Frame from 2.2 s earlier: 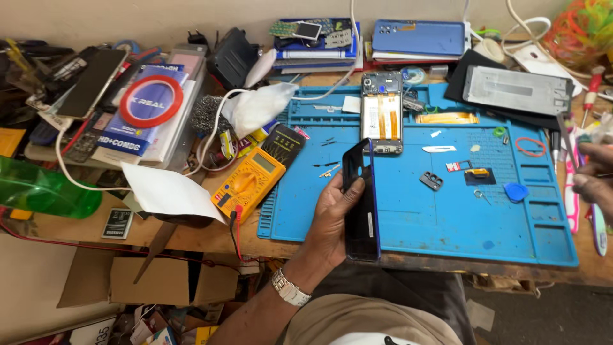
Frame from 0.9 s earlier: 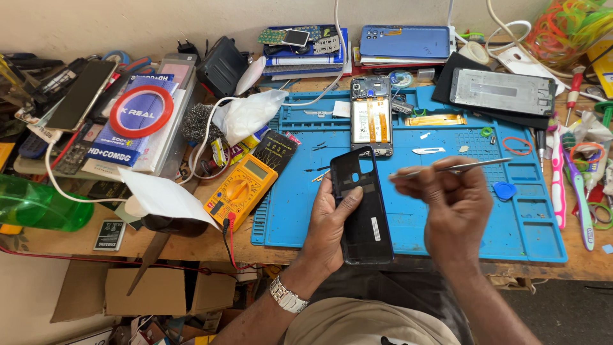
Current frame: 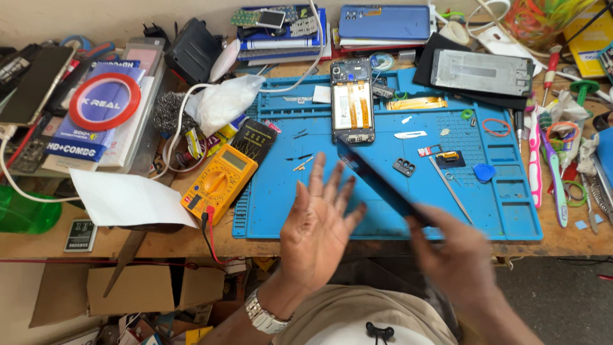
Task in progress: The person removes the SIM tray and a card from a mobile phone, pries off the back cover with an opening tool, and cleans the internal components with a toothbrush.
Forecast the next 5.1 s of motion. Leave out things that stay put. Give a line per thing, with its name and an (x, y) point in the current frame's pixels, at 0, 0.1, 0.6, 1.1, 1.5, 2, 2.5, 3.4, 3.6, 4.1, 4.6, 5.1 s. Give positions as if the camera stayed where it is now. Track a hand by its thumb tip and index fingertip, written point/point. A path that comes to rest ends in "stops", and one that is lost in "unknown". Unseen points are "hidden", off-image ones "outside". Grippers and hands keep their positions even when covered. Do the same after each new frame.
dark blue phone back cover: (383, 187) (417, 183) (306, 202) (307, 200) (320, 207) (357, 204) (357, 207) (360, 207) (360, 206) (358, 207) (380, 286) hidden
pink toothbrush: (534, 158) (534, 158) (534, 158) (534, 158) (560, 147) (398, 213) (373, 198) (380, 210) (378, 210) (373, 203) (387, 211) (462, 290)
left hand: (295, 183)/(322, 153) (289, 188)/(308, 151) (284, 190)/(284, 161) (263, 176)/(283, 150) (284, 173)/(302, 151) (316, 174)/(335, 161) (318, 176)/(337, 168) (320, 177)/(338, 170) (321, 176)/(337, 170) (321, 175)/(337, 169) (362, 195)/(345, 159) (381, 271)/(368, 242)
right hand: (411, 221)/(415, 201) (442, 214)/(449, 191) (374, 241)/(363, 232) (556, 175)/(556, 167) (538, 180)/(559, 153) (431, 254)/(413, 211) (408, 244)/(383, 200) (417, 253)/(382, 202) (417, 247)/(380, 196) (424, 252)/(388, 206) (413, 238)/(394, 212) (457, 295)/(454, 285)

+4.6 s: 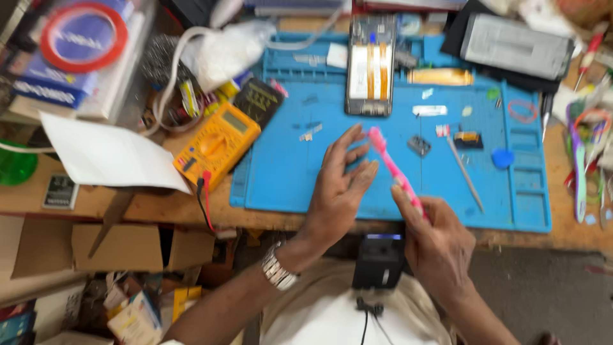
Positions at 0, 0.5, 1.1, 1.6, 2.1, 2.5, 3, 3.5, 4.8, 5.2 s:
dark blue phone back cover: (378, 261) hidden hidden (400, 189) (387, 172) (389, 168) (389, 174) (383, 177) (379, 175) (355, 178)
pink toothbrush: (404, 184) (466, 272) (496, 302) (500, 168) (500, 193) (442, 201) (498, 139) (423, 140) (433, 146) (468, 179)
left hand: (373, 165)/(357, 124) (376, 245)/(365, 216) (353, 270)/(360, 261) (351, 197)/(343, 173) (362, 177)/(367, 163) (366, 174)/(371, 160) (364, 175)/(370, 163) (364, 179)/(371, 166) (355, 177)/(361, 166) (245, 154)/(311, 115)
right hand: (417, 215)/(403, 187) (450, 274)/(450, 264) (471, 300)/(474, 296) (458, 208)/(463, 192) (494, 240)/(494, 202) (460, 247)/(462, 208) (461, 186)/(465, 160) (429, 186)/(414, 160) (434, 190)/(432, 153) (446, 188)/(462, 168)

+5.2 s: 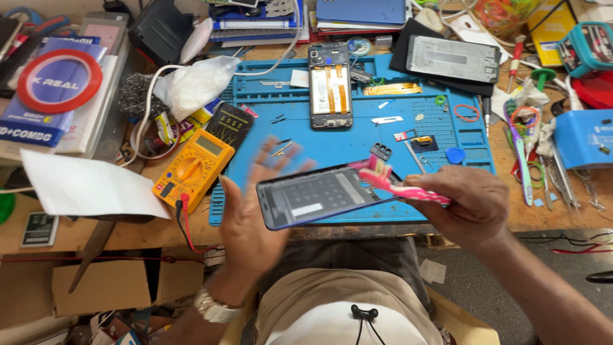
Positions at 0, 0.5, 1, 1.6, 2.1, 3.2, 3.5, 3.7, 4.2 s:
dark blue phone back cover: (324, 196) (297, 189) (291, 192) (261, 180) (302, 185) (340, 194) stops
pink toothbrush: (407, 190) (401, 198) (380, 243) (422, 204) (484, 200) (484, 200) (484, 200) (484, 200) hidden
small black button strips: (283, 142) (283, 142) (283, 142) (283, 142) (283, 142) (297, 122) (385, 164) (380, 182) (380, 182)
left hand: (213, 186)/(275, 143) (241, 199)/(275, 146) (236, 218)/(272, 146) (204, 213)/(237, 145) (268, 254)/(248, 181) (244, 229)/(248, 198) (292, 215)/(287, 184) (315, 157)/(310, 119) (297, 88)/(293, 76)
right hand: (402, 197)/(411, 179) (406, 217)/(406, 188) (409, 271)/(388, 228) (441, 226)/(433, 194) (385, 223)/(384, 197) (300, 123)/(298, 118) (385, 166)/(385, 152) (388, 148)/(387, 132) (346, 101)/(361, 61)

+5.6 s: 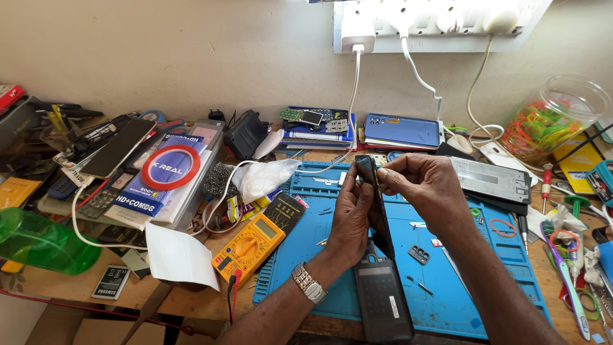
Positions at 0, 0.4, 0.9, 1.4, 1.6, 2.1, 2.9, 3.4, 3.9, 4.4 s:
right hand: (383, 176)/(380, 173) (384, 177)/(382, 177) (386, 178)/(383, 176) (388, 179)/(385, 178) (390, 178)/(386, 177) (390, 186)/(386, 181) (391, 186)/(387, 181) (386, 193)/(383, 189) (385, 194)/(383, 190) (390, 191)/(387, 187)

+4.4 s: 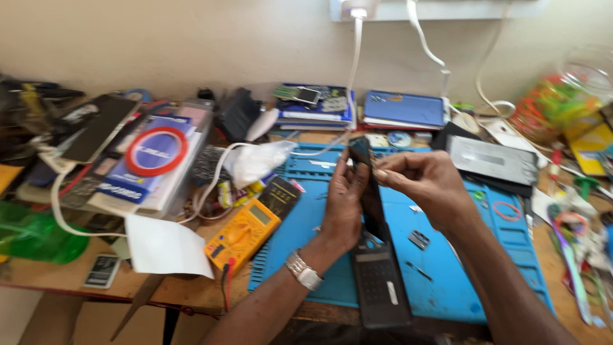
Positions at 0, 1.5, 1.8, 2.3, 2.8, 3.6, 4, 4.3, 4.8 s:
pink toothbrush: hidden (434, 184) (434, 187) (431, 205) (432, 190) (447, 172) (442, 196) (445, 177) (444, 177)
opened phone with exposed battery: (369, 188) (368, 222) (368, 224) (372, 219) (374, 216) (373, 222) (371, 233) (371, 223) (334, 188)
left hand: (362, 165)/(357, 142) (369, 183)/(390, 185) (375, 188)/(389, 195) (371, 182)/(392, 198) (380, 189)/(393, 204) (380, 192)/(396, 195) (380, 194)/(395, 192) (366, 184)/(389, 225) (318, 164)/(356, 183)
right hand: (376, 173)/(373, 169) (437, 206)/(409, 178) (436, 211)/(407, 187) (445, 203)/(420, 182) (444, 217)/(416, 198) (446, 192)/(431, 181) (455, 192)/(437, 174) (444, 188)/(435, 166) (441, 199)/(428, 177)

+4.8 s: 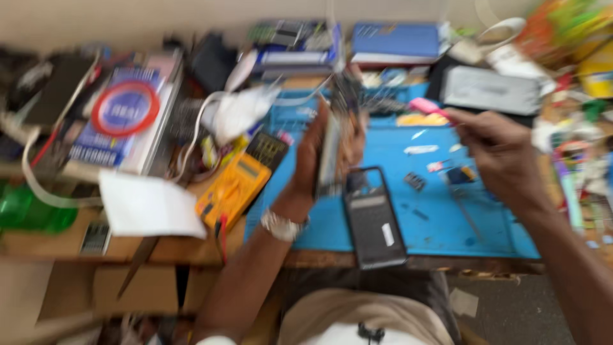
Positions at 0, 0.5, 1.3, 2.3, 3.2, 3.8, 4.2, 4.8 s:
pink toothbrush: (458, 119) (342, 165) (553, 68) (417, 114) (403, 162) (401, 179) (409, 168) (428, 155)
opened phone with exposed battery: (337, 134) (236, 100) (275, 115) (354, 147) (353, 128) (318, 122) (316, 124) (325, 115)
small gold and white strips: hidden hidden (513, 79) (491, 93) stops
left hand: (319, 107)/(361, 128) (189, 82)/(206, 44) (238, 83)/(266, 53) (350, 112)/(360, 88) (342, 100)/(360, 86) (290, 84)/(324, 104) (283, 90)/(322, 103) (283, 93)/(337, 72)
right hand: (452, 143)/(441, 119) (338, 171)/(324, 165) (506, 83)/(504, 91) (411, 129)/(387, 105) (388, 182)/(364, 171) (384, 189)/(347, 180) (392, 180)/(356, 171) (420, 162)/(402, 140)

